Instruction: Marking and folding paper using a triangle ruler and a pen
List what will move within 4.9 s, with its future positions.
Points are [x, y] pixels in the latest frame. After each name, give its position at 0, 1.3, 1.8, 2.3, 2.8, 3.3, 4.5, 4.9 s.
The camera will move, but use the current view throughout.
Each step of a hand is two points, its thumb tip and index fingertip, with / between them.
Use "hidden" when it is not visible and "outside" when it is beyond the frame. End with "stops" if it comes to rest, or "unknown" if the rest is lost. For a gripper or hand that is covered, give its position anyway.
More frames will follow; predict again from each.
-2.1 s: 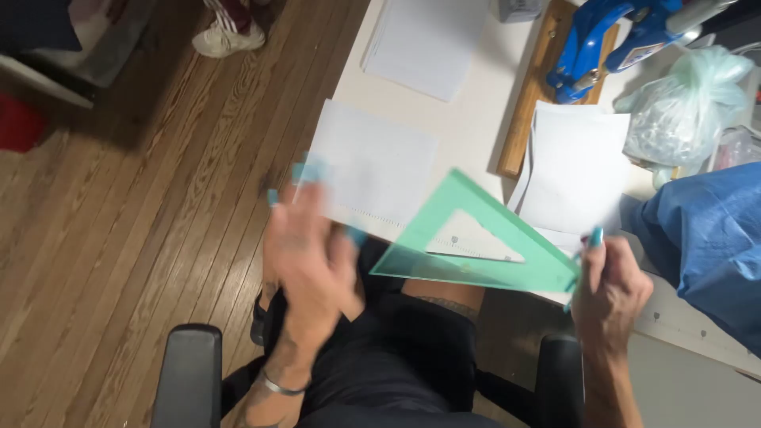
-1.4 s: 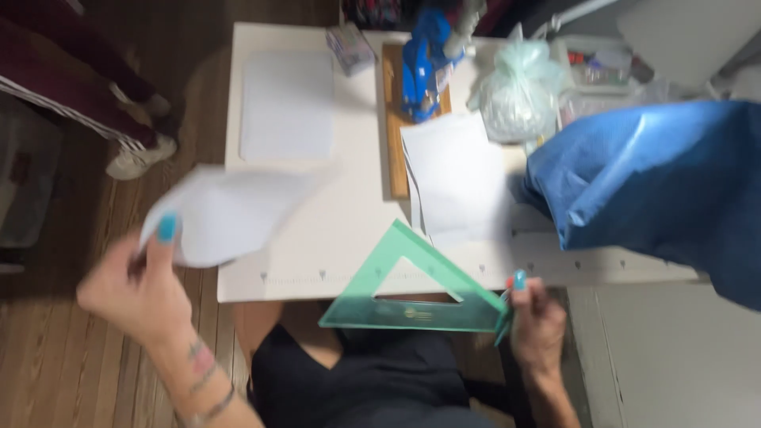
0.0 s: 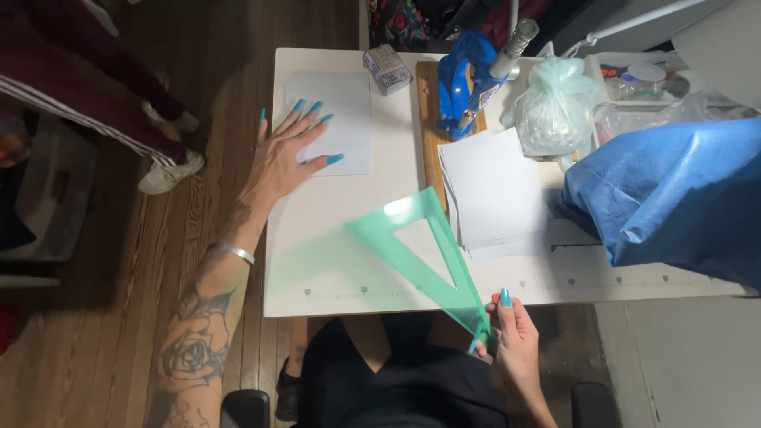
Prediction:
green triangle ruler: [426, 247] [347, 146] [325, 136] stops
white paper sheet: hidden [173, 133] [356, 281] [375, 250] [376, 212] [341, 231] [344, 309] [349, 309]
left hand: [328, 159]/[326, 124] [103, 151]/[75, 100] [310, 249]/[333, 237] [327, 234]/[325, 243] [319, 201]/[299, 257] [309, 213]/[322, 203] [352, 266]/[352, 265] [353, 270]/[351, 269]
right hand: [503, 299]/[489, 301] [406, 222]/[405, 228] [458, 194]/[442, 206] [404, 239]/[411, 220] [442, 244]/[448, 241] [388, 282]/[376, 279] [365, 232]/[348, 247] [369, 238]/[354, 248]

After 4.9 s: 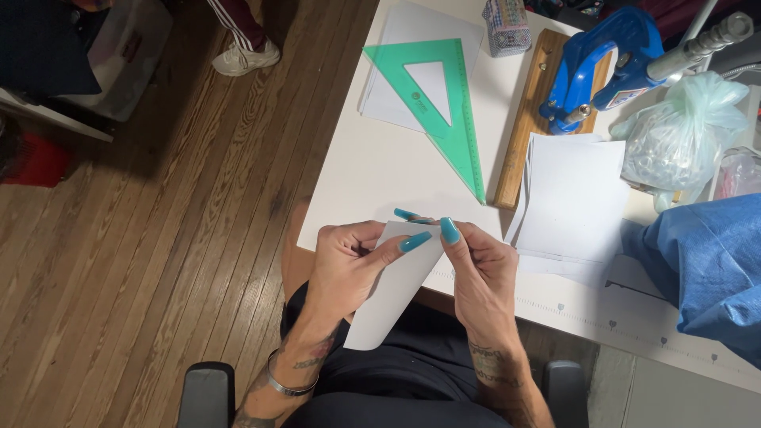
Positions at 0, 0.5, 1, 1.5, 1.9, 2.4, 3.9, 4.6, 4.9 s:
white paper sheet: [394, 283] [390, 285] [389, 285] [383, 286] [371, 279] [363, 289] [383, 296] [401, 193] [388, 189]
small red marking chalk: hidden hidden hidden hidden [452, 228] hidden [460, 246] hidden hidden
left hand: [407, 242]/[404, 240] [398, 242]/[397, 241] [396, 241]/[397, 246] [396, 242]/[392, 257] [383, 237]/[372, 255] [391, 235]/[391, 247] [425, 248]/[417, 265] [318, 261]/[334, 194] [382, 245]/[387, 215]
right hand: [445, 221]/[424, 225] [430, 218]/[414, 228] [433, 224]/[423, 224] [428, 228]/[421, 221] [465, 224]/[459, 198] [444, 237]/[462, 222] [464, 249]/[497, 232] [529, 250]/[551, 241] [534, 265]/[551, 256]

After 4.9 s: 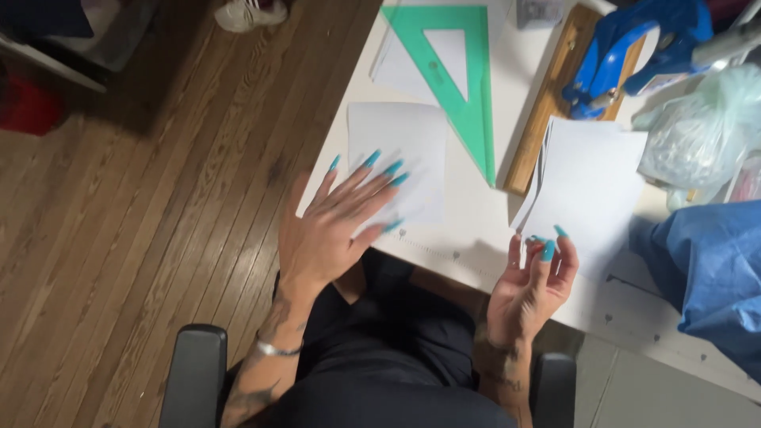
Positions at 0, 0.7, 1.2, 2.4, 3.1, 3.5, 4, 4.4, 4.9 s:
green triangle ruler: [453, 64] [453, 64] [448, 68] [436, 289] [438, 290] [430, 274] [419, 270] stops
white paper sheet: [396, 160] [376, 157] [388, 170] [414, 148] stops
left hand: [387, 219]/[395, 187] [379, 209]/[391, 173] [369, 217]/[379, 189] [387, 301]/[417, 279] [386, 299]/[425, 273] [396, 288]/[424, 266] stops
right hand: [544, 250]/[562, 242] [513, 219]/[535, 225] [449, 140]/[501, 129] [475, 305]/[493, 294] [528, 289]/[532, 283] [444, 217]/[441, 223] [409, 216]/[423, 224] [415, 217]/[425, 218] [417, 222]/[426, 236]

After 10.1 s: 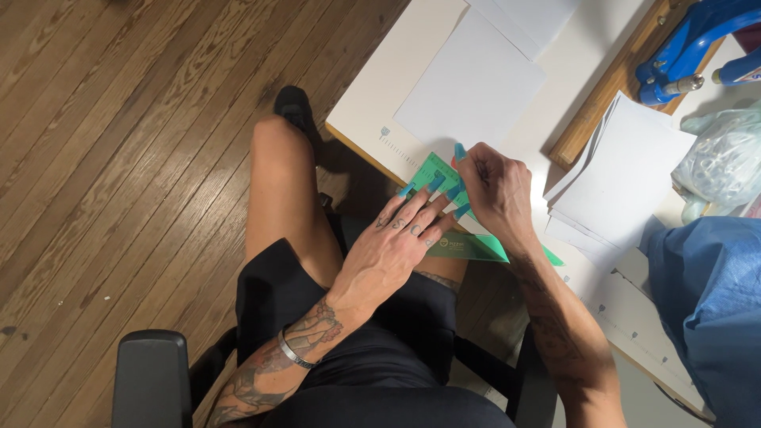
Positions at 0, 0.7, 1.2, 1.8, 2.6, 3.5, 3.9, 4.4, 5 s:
green triangle ruler: [465, 221] [466, 220] [466, 220] [466, 222] [459, 221] [458, 208] [457, 208] [457, 209] [446, 210]
small red marking chalk: [455, 163] hidden hidden [455, 162] [493, 130] [472, 131] [471, 133] [479, 121] [424, 133]
left hand: [423, 235]/[453, 214] [423, 233]/[452, 213] [424, 235]/[456, 214] [423, 237]/[452, 217] [411, 229]/[451, 210] [402, 224]/[451, 202] [397, 221]/[450, 201] [398, 222]/[446, 201] [406, 221]/[444, 200]
right hand: [466, 159]/[472, 184] [468, 159]/[473, 184] [463, 161]/[473, 185] [466, 163]/[473, 182] [503, 121]/[493, 149] [476, 120]/[473, 146] [476, 123]/[472, 149] [487, 114]/[485, 143] [434, 128]/[441, 147]

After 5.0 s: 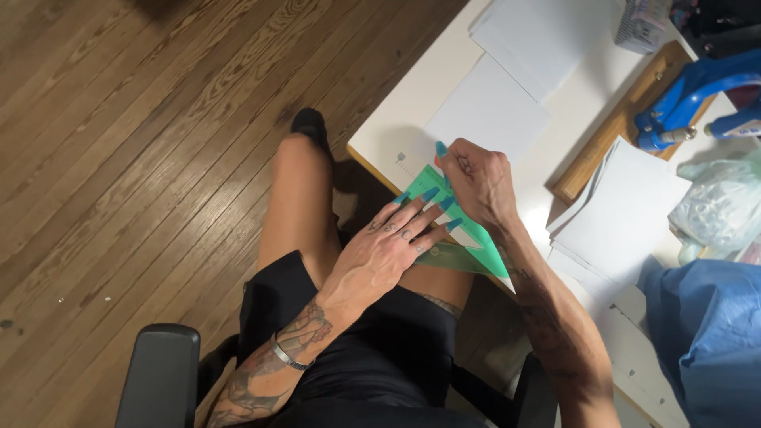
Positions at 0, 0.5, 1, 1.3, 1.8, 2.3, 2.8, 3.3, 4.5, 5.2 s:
green triangle ruler: [454, 233] [447, 232] [448, 231] [448, 231] [448, 231] [449, 230] [450, 245] [487, 223] [521, 284] [486, 221]
white paper sheet: [487, 119] [487, 119] [487, 119] [487, 119] [487, 119] [487, 119] [487, 119] [487, 119] [436, 141] [447, 125]
small red marking chalk: [438, 160] [435, 164] [435, 164] [438, 162] [462, 153] [489, 143] [520, 132] hidden hidden hidden
left hand: [416, 242]/[453, 223] [416, 238]/[441, 221] [417, 239]/[440, 225] [416, 239]/[440, 224] [417, 236]/[442, 223] [419, 238]/[445, 223] [413, 245]/[449, 233] [472, 233]/[509, 212] [449, 169]/[460, 124] [435, 191]/[477, 192]
right hand: [447, 157]/[452, 174] [448, 161]/[453, 177] [446, 162]/[452, 179] [449, 160]/[455, 178] [445, 164]/[452, 178] [447, 161]/[453, 175] [529, 129]/[522, 144] [621, 208]/[592, 234] [622, 307]/[627, 310] [555, 234]/[556, 239]

